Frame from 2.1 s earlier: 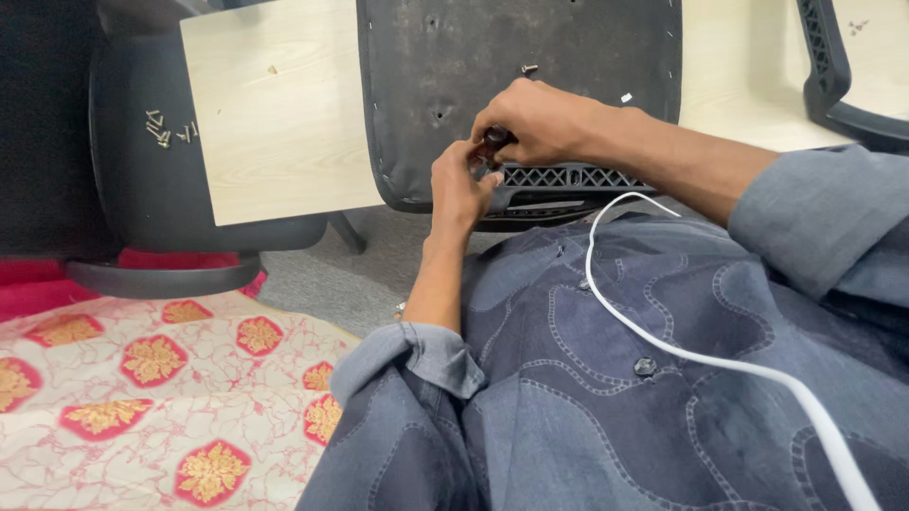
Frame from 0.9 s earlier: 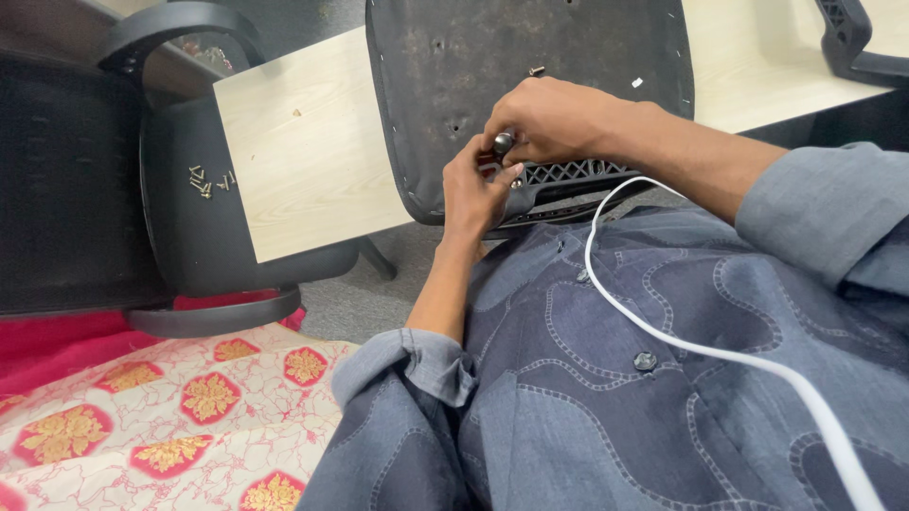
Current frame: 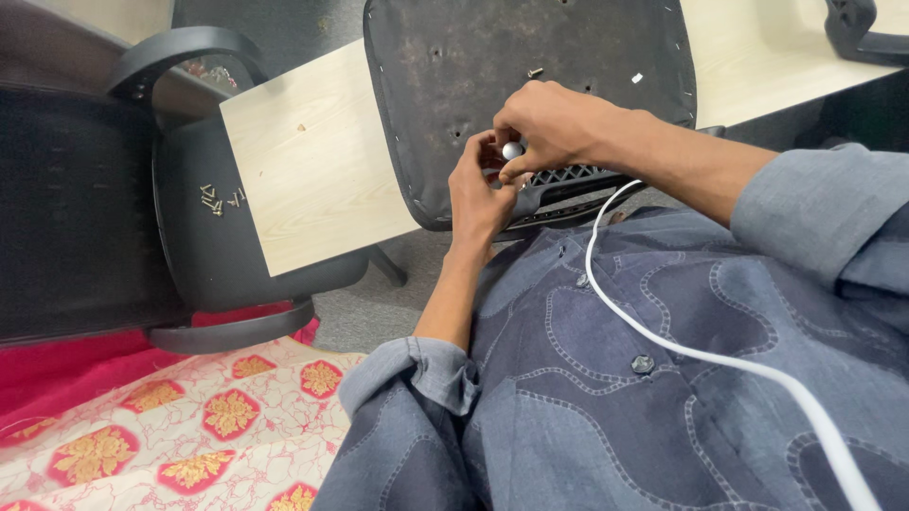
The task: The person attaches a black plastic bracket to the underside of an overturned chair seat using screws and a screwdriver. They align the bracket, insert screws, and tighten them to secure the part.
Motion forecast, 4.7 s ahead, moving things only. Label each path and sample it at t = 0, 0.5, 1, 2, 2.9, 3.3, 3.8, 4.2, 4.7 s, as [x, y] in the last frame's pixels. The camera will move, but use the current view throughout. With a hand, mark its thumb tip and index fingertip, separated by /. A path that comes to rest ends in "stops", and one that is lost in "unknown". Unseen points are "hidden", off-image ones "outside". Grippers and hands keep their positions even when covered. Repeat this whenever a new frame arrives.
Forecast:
right hand: [515, 178]/[511, 143] [516, 174]/[516, 144] [522, 172]/[513, 139] [518, 177]/[502, 151] [524, 173]/[500, 149] [522, 170]/[496, 157] [521, 174]/[498, 155] [525, 183]/[504, 157] [523, 179]/[505, 151]

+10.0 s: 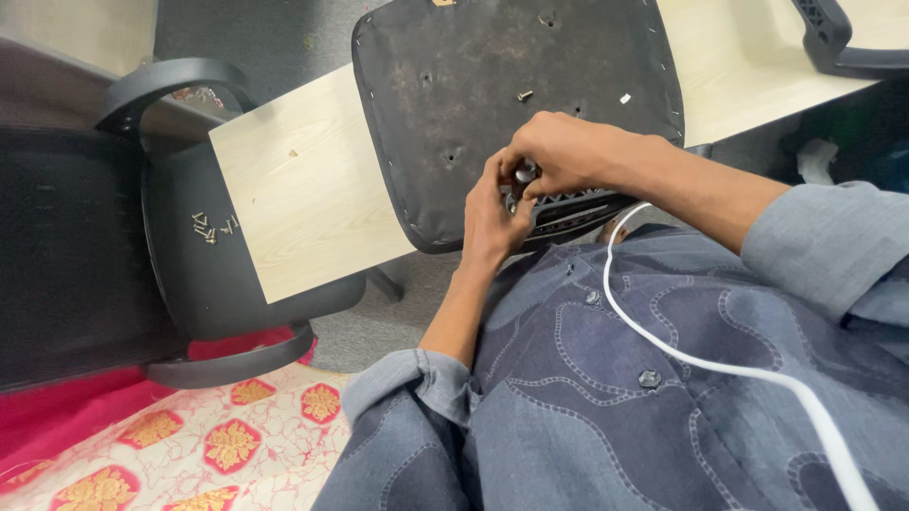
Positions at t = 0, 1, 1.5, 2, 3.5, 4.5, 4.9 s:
dark-handled screwdriver: [524, 173] [515, 177] [507, 185] [507, 180] [506, 193] [515, 192] [515, 186]
left hand: [530, 193]/[515, 150] [522, 193]/[509, 159] [522, 194]/[509, 160] [512, 200]/[505, 161] [519, 201]/[498, 161] [538, 211]/[515, 173] [529, 205]/[513, 165]
right hand: [528, 198]/[504, 178] [521, 199]/[502, 183] [523, 204]/[509, 183] [511, 204]/[504, 181] [521, 199]/[489, 190] [521, 200]/[520, 190] [527, 202]/[529, 180]

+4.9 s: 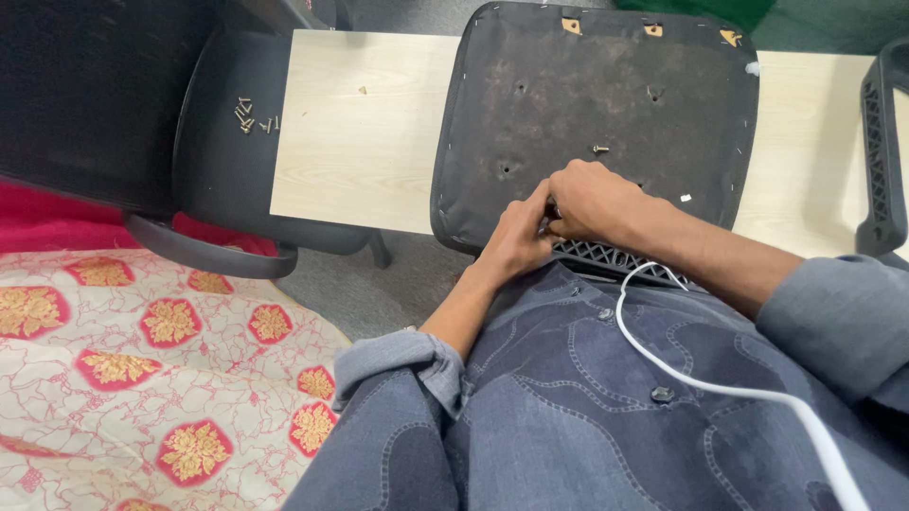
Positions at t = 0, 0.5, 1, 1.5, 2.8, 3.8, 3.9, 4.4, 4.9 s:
left hand: [555, 231]/[557, 190] [551, 228]/[561, 180] [554, 232]/[564, 183] [555, 236]/[567, 186] [548, 235]/[569, 184] [552, 233]/[575, 184] [548, 235]/[575, 185] stops
right hand: [556, 227]/[564, 210] [556, 222]/[556, 204] [559, 211]/[575, 235] [557, 223]/[565, 214] [560, 223]/[556, 216] [566, 220]/[574, 239] [564, 222]/[572, 220] [562, 218]/[569, 235] [555, 227]/[557, 212]

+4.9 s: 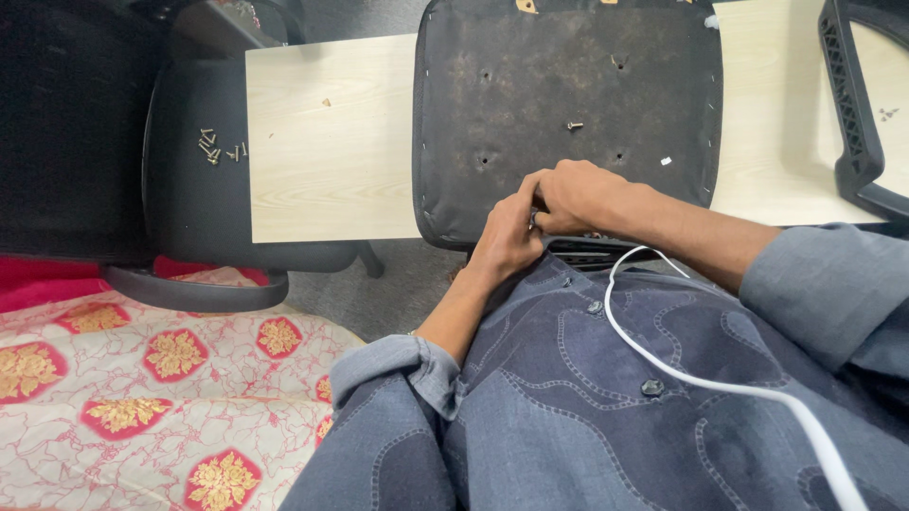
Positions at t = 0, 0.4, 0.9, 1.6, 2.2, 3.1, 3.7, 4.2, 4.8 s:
right hand: [540, 215]/[540, 199] [547, 206]/[559, 212] [550, 213]/[559, 224] [547, 208]/[560, 225] [547, 210]/[557, 219] [544, 222]/[542, 198] [542, 210]/[528, 188] [540, 211]/[528, 190] [541, 218]/[519, 195]

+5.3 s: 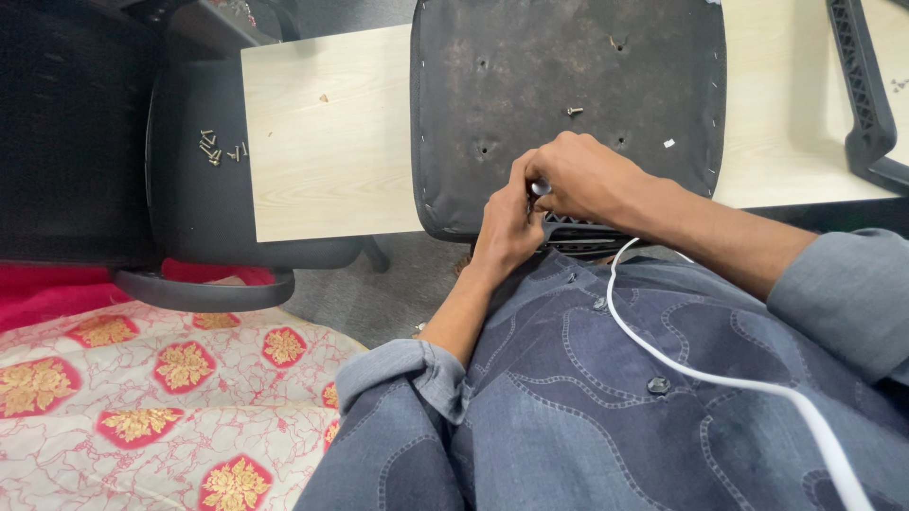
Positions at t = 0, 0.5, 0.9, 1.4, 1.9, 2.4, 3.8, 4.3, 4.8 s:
left hand: [536, 205]/[537, 150] [538, 208]/[541, 153] [534, 205]/[542, 152] [541, 204]/[544, 155] [545, 218]/[540, 165] [541, 213]/[541, 165] [540, 208]/[542, 165] [538, 211]/[544, 170] [529, 211]/[540, 161]
right hand: [539, 205]/[528, 183] [539, 211]/[518, 192] [541, 206]/[528, 185] [540, 200]/[537, 184] [538, 197]/[556, 186] [541, 203]/[549, 189] [547, 205]/[536, 186] [542, 209]/[528, 190] [538, 206]/[533, 182]

